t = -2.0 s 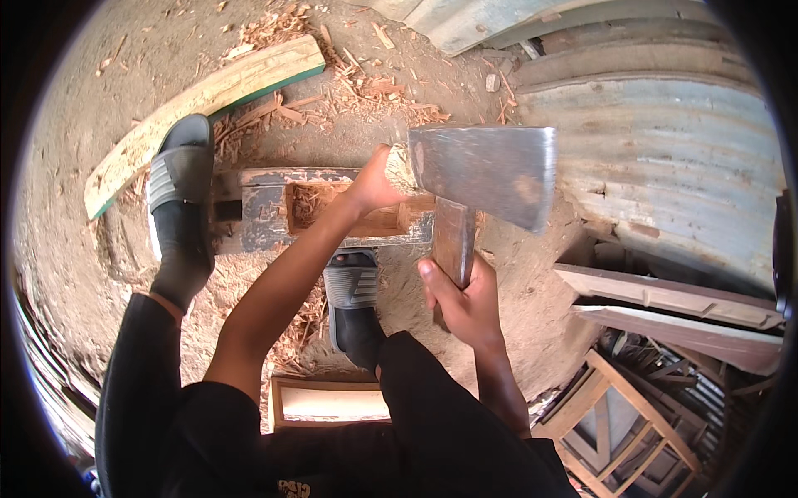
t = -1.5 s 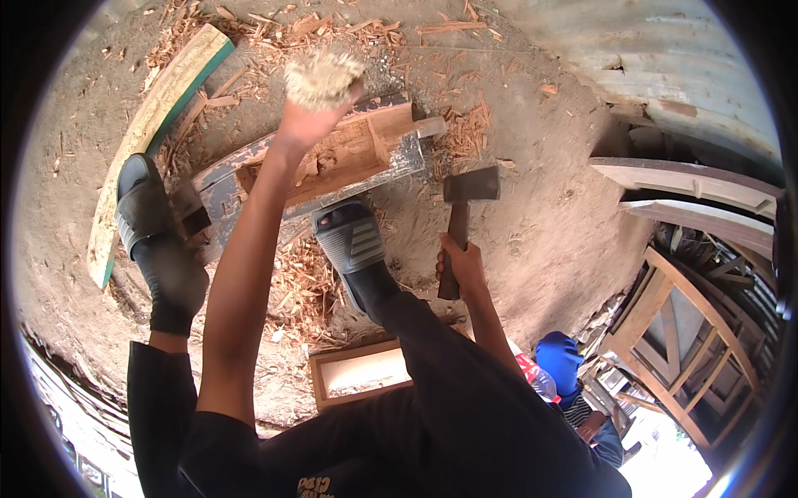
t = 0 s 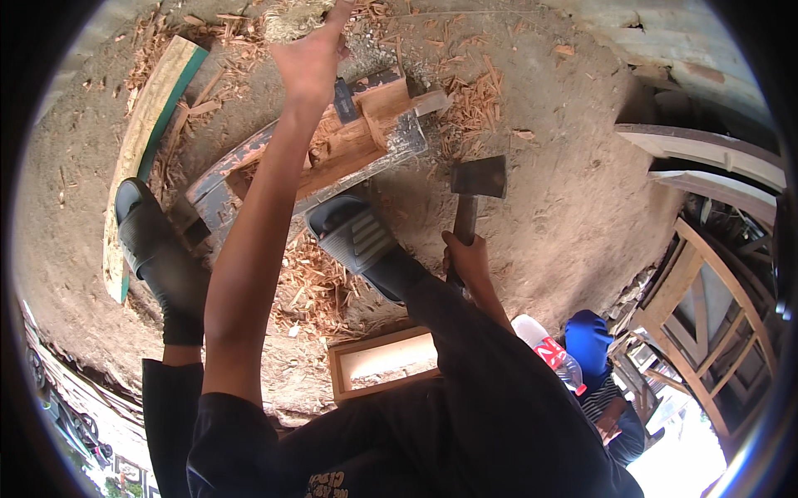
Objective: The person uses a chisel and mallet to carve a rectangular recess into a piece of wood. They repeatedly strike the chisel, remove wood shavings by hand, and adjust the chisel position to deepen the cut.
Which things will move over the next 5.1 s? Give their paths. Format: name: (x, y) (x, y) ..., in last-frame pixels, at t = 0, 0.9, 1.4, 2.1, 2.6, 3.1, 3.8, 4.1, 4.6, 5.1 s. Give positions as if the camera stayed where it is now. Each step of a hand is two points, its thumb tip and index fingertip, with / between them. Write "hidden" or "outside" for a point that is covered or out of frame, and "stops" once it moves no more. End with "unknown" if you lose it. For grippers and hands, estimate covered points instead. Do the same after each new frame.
hatchet with wooden handle: (468, 207) (475, 191) (474, 193) (474, 195) (478, 196) (493, 195) (472, 160) (567, 154) (511, 170) (468, 171)
chisel with frayed wooden handle: (327, 62) (317, 84) (350, 105) (400, 104) (383, 150) (385, 143) (377, 140) (378, 138) (374, 140) (371, 139)
left hand: (349, 10)/(341, 41) (348, 46)/(329, 74) (395, 81)/(363, 102) (421, 122)/(411, 106) (430, 162)/(430, 133) (435, 144)/(433, 101) (429, 137)/(418, 73) (433, 143)/(407, 67) (430, 151)/(403, 66) (427, 148)/(402, 70)
right hand: (446, 233)/(452, 246) (458, 220)/(465, 228) (457, 221)/(465, 230) (456, 221)/(464, 232) (462, 218)/(466, 230) (489, 207)/(481, 224) (464, 186)/(461, 195) (554, 159)/(540, 172) (500, 196)/(497, 198) (456, 212)/(459, 213)

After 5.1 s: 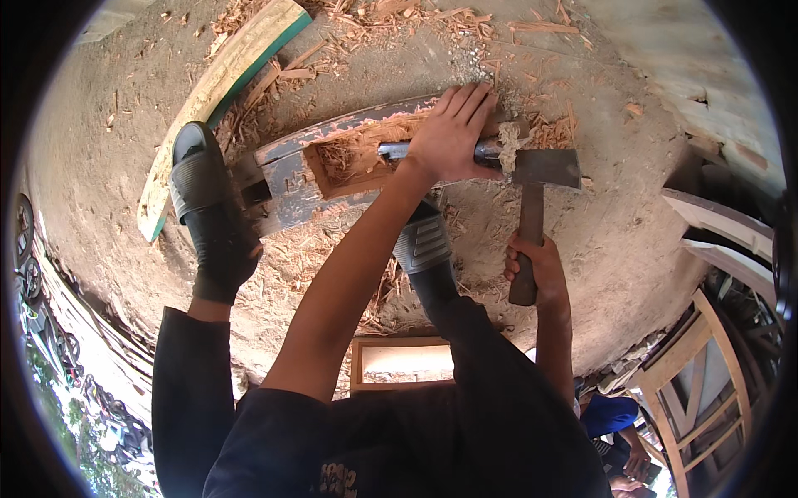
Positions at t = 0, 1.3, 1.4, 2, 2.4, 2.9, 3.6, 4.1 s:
hatchet with wooden handle: (532, 203) (528, 206) (558, 225) (529, 208) (645, 233) (644, 237) (652, 250) (536, 204)
chisel with frayed wooden handle: (449, 151) (442, 154) (437, 156) (430, 147) (430, 148) (414, 146) stops
left hand: (499, 172)/(494, 94) (485, 173)/(480, 97) (485, 171)/(481, 97) (480, 162)/(479, 92) (485, 161)/(484, 91) (371, 178)/(323, 115) (262, 184)/(240, 160) (254, 183)/(237, 162)
right hand: (514, 238)/(515, 239) (508, 246)/(506, 246) (539, 252)/(537, 252) (513, 248)/(516, 251) (619, 225)/(618, 231) (627, 245)/(624, 255) (635, 263)/(630, 269) (531, 246)/(530, 248)

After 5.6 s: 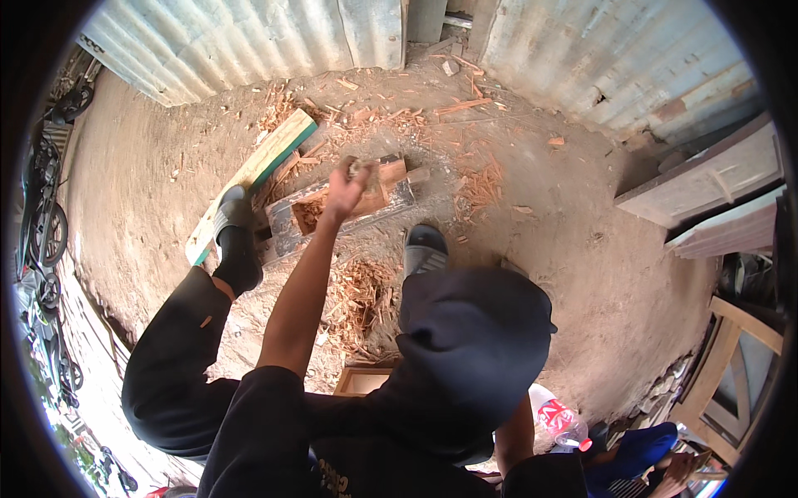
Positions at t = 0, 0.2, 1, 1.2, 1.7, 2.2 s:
chisel with frayed wooden handle: (358, 177) (292, 194) (214, 202) (219, 191) (311, 116) (225, 143)
left hand: (374, 163)/(360, 161) (269, 177)/(280, 177) (180, 161)/(195, 164) (172, 152)/(193, 150) (280, 38)/(320, 51) (211, 52)/(242, 73)
right hand: (498, 331)/(501, 329) (462, 308)/(472, 298) (379, 228)/(374, 210) (407, 232)/(405, 215) (455, 227)/(456, 216) (424, 204)/(440, 206)

